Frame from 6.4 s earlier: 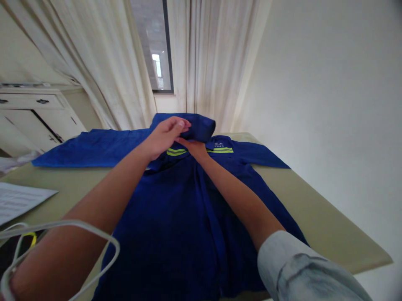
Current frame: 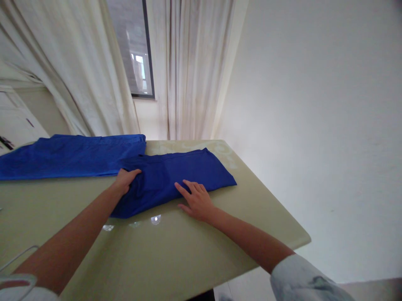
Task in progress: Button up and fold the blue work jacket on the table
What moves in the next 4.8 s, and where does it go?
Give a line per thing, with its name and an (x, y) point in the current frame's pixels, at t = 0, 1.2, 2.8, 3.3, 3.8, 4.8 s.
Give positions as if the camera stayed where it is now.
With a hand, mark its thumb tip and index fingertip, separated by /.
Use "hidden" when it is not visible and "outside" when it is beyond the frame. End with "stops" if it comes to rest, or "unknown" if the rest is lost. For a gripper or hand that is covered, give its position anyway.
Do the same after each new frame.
dark blue work jacket: (175, 178) (226, 167) (230, 163) stops
blue work jacket with reflective stripes and flap pockets: (75, 157) (74, 158) (150, 210) (149, 209) (157, 221) (144, 226)
folded plain blue garment: hidden hidden (86, 155) (74, 156) (54, 158) (54, 158)
left hand: (146, 169)/(139, 167) (130, 160)/(127, 165) (105, 159)/(93, 158) unknown
right hand: (182, 204)/(178, 184) (229, 192)/(228, 172) (207, 191)/(212, 176) (208, 192)/(213, 177) (211, 187)/(213, 169) (244, 200)/(229, 188)

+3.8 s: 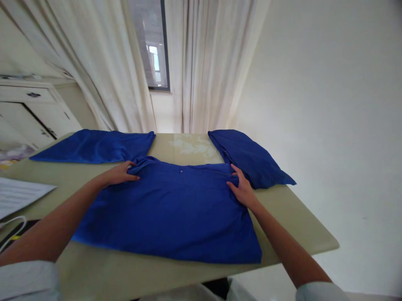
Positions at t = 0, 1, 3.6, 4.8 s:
blue work jacket with reflective stripes and flap pockets: (176, 209) (167, 213) (179, 191) (182, 195)
left hand: (140, 177)/(136, 167) (104, 187)/(110, 176) (174, 140)/(170, 142) (177, 156)/(178, 149)
right hand: (229, 181)/(231, 164) (268, 198)/(250, 185) unknown

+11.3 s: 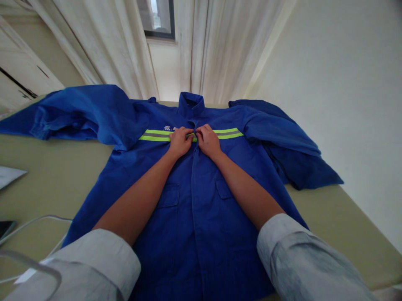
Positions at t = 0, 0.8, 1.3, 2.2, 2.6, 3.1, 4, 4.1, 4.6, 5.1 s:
left hand: (191, 135)/(194, 132) (192, 134)/(194, 134) (191, 134)/(194, 130) (199, 160)/(200, 153) (196, 157)/(196, 157) (198, 160)/(196, 160) (198, 159)/(199, 158) (197, 158)/(198, 158) (197, 159)/(197, 159) (196, 158)/(201, 158)
right hand: (198, 133)/(194, 133) (197, 134)/(195, 134) (200, 132)/(198, 132) (205, 160)/(202, 151) (201, 157)/(199, 153) (202, 157)/(201, 157) (205, 157)/(200, 155) (204, 157)/(200, 155) (205, 157)/(201, 157) (205, 156)/(203, 157)

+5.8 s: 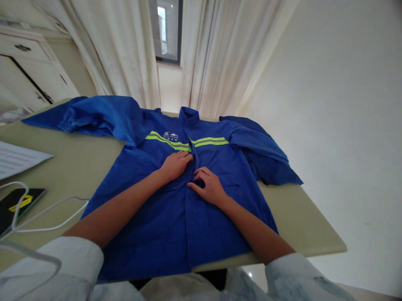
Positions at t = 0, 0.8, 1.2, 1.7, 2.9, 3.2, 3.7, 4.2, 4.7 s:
left hand: (188, 164)/(193, 163) (191, 177)/(191, 178) (193, 178)/(190, 179) (193, 177)/(191, 176) (191, 176)/(192, 178) (189, 176)/(191, 179) (189, 176)/(191, 180) (190, 180)/(191, 181) (191, 182)/(190, 181)
right hand: (188, 185)/(193, 182) (195, 176)/(196, 177) (196, 179)/(197, 179) stops

